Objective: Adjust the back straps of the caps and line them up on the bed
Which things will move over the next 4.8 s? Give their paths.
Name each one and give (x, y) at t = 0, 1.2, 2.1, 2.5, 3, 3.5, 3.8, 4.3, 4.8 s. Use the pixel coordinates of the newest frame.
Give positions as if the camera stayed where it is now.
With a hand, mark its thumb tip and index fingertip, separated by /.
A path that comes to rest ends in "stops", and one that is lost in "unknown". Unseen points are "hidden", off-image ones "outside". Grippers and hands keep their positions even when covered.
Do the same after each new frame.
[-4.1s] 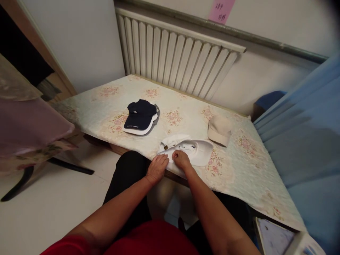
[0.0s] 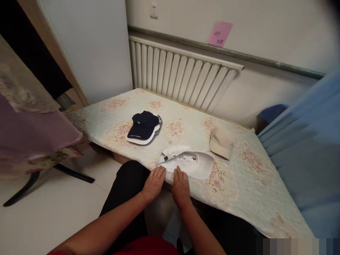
white baseball cap: (186, 162) (185, 161) (185, 161) (184, 161) (182, 162) (178, 159) (182, 162) (182, 156) (187, 159)
left hand: (160, 178)/(166, 170) (166, 176)/(171, 169) (162, 173)/(169, 166) (160, 179)/(169, 170) (165, 181)/(168, 181) (175, 166)/(176, 162) (172, 163)/(175, 160) (173, 163)/(173, 163) (176, 173)/(177, 163)
right hand: (177, 180)/(174, 169) (175, 177)/(172, 169) (184, 186)/(177, 173) (208, 167)/(208, 155) (196, 152)/(197, 155) (194, 162)/(192, 164) (195, 171)/(194, 169) (174, 180)/(173, 169) (181, 182)/(182, 170)

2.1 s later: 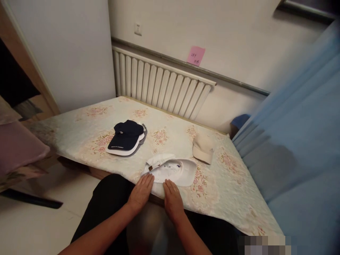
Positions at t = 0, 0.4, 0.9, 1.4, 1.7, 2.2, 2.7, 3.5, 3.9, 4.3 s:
white baseball cap: (171, 171) (169, 170) (167, 171) (163, 169) (167, 171) (168, 166) (172, 168) (172, 174) (172, 173) (169, 173)
left hand: (147, 186)/(154, 178) (145, 192)/(154, 181) (150, 194)/(153, 194) (160, 176)/(161, 172) (158, 173)/(160, 171) (159, 174)/(159, 173) (161, 184)/(163, 173) (156, 170)/(161, 170) (157, 184)/(157, 181) (154, 175)/(153, 172)
right hand: (170, 197)/(163, 184) (192, 174)/(191, 163) (181, 161)/(182, 164) (179, 170)/(177, 172) (180, 179)/(179, 178) (160, 191)/(159, 180) (167, 192)/(167, 181) (160, 190)/(164, 178) stops

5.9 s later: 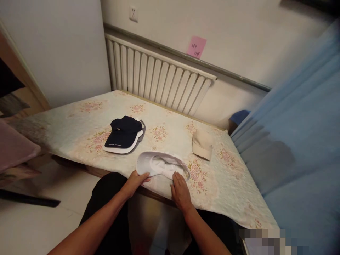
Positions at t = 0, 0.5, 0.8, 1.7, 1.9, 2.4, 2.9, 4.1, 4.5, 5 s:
white baseball cap: (162, 166) (161, 164) (158, 164) (157, 165) (158, 166) (157, 165) (157, 165) (157, 166) (168, 165) (176, 164)
left hand: (150, 172)/(150, 168) (150, 174)/(150, 182) (148, 175)/(150, 182) (147, 177)/(150, 184) (147, 177)/(150, 184) (148, 176)/(150, 183) (147, 177)/(150, 184) (147, 177)/(149, 184) (155, 169)/(156, 171) (167, 161)/(164, 157)
right hand: (174, 185)/(173, 175) (170, 186)/(170, 174) (166, 186)/(170, 174) (156, 190)/(159, 176) (162, 192)/(166, 178) (149, 189)/(152, 175) (164, 192)/(167, 178) (170, 195)/(173, 182) (182, 163)/(183, 157) (188, 157)/(186, 158)

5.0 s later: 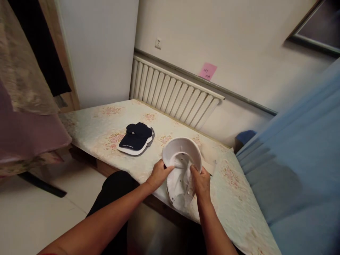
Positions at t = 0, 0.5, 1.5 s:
white baseball cap: (181, 170) (184, 173) (193, 184)
left hand: (173, 166)/(170, 162) (168, 162)/(170, 160) (177, 167)/(182, 165)
right hand: (192, 165)/(191, 167) (194, 172)/(194, 181) (209, 184)/(208, 182)

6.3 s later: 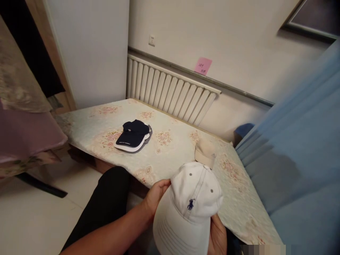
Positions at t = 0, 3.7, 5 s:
white baseball cap: (190, 205) (187, 175) (187, 176)
left hand: (176, 183)/(186, 185) (182, 163)/(189, 156) (180, 165)/(186, 161)

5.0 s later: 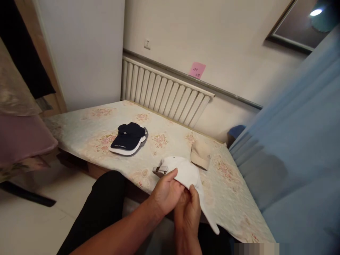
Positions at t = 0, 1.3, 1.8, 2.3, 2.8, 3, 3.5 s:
white baseball cap: (185, 178) (183, 176) (177, 182) (187, 187) (180, 188) (178, 188) (176, 190)
left hand: (178, 168)/(184, 163) (167, 163)/(175, 160) (178, 174)/(185, 172) (172, 197)/(171, 203) (182, 200)/(183, 197) (177, 201)/(177, 201) (176, 195)/(172, 196)
right hand: (193, 183)/(193, 173) (193, 182)/(195, 174) (190, 183)/(190, 174) (201, 184)/(200, 178) (189, 186)/(187, 180) (187, 187)/(186, 180) (187, 194)/(184, 180)

